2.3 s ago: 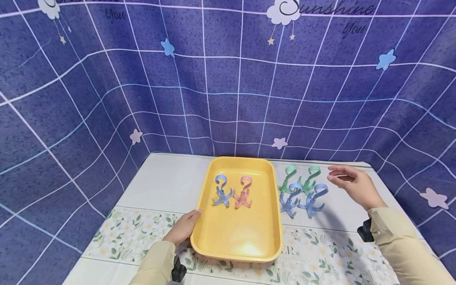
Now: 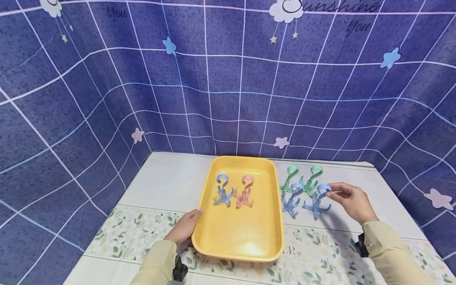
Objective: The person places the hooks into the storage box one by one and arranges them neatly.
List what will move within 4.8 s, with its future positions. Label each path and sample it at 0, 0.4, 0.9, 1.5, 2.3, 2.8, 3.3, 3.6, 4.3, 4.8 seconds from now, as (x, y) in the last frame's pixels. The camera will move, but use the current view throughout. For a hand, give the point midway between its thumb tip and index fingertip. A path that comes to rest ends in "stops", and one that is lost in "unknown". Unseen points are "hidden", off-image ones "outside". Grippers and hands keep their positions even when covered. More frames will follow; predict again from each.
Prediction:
blue plastic claw hook: (318, 202) (322, 199) (324, 187) (315, 172) (291, 172) (274, 180) (260, 186) (251, 192) (233, 201) (224, 206)
right hand: (321, 190) (324, 187) (327, 175) (317, 159) (292, 158) (272, 165) (257, 173) (248, 178) (230, 189) (220, 196)

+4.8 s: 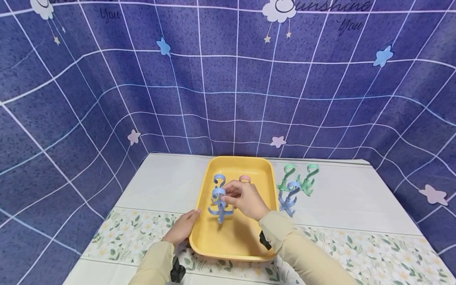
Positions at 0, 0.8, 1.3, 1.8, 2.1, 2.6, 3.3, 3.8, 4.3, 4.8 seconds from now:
right hand: (216, 196) (214, 199) (214, 199) (213, 197) (215, 196) (219, 192) (236, 180) (253, 170) (271, 166) (285, 170)

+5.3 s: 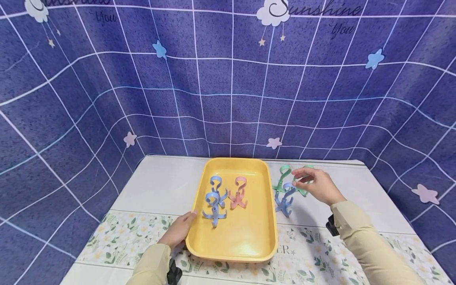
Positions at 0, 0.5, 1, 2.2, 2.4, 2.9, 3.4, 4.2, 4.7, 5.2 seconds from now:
blue plastic claw hook: (285, 200) (285, 200) (285, 200) (285, 194) (284, 191) (282, 184) (271, 187) (252, 195) (245, 201) (241, 205)
right hand: (288, 179) (288, 185) (287, 188) (288, 183) (288, 181) (285, 175) (274, 177) (254, 185) (245, 192) (241, 196)

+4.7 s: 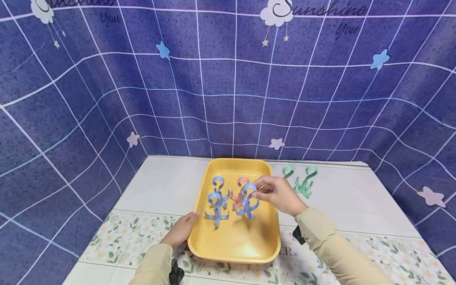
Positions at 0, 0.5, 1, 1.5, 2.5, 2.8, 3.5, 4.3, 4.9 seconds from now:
blue plastic claw hook: (247, 202) (244, 206) (242, 209) (241, 210) stops
right hand: (247, 193) (244, 197) (242, 199) (242, 201) (242, 205) (242, 204) (247, 199) (263, 187) (278, 180)

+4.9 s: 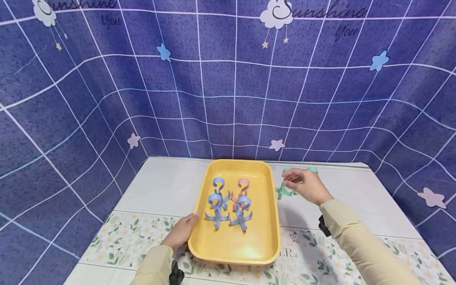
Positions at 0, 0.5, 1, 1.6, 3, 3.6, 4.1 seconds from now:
green plastic claw hook: (312, 170) (312, 170) (312, 170) (312, 170) (306, 185) (296, 190) (278, 188)
right hand: (278, 181) (291, 176) (305, 174) (310, 171) (312, 175) (311, 179) (304, 179)

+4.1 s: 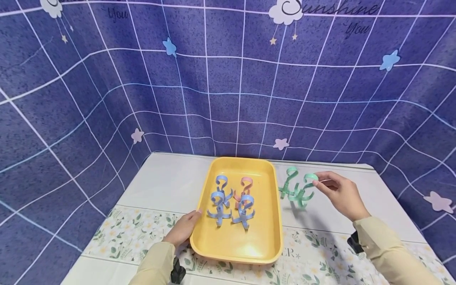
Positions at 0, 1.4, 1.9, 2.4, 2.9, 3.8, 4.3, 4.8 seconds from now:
green plastic claw hook: (304, 191) (269, 208) (247, 213) (226, 220) (216, 225) (216, 228) stops
right hand: (309, 179) (274, 191) (246, 199) (221, 208) (213, 215) (213, 218) stops

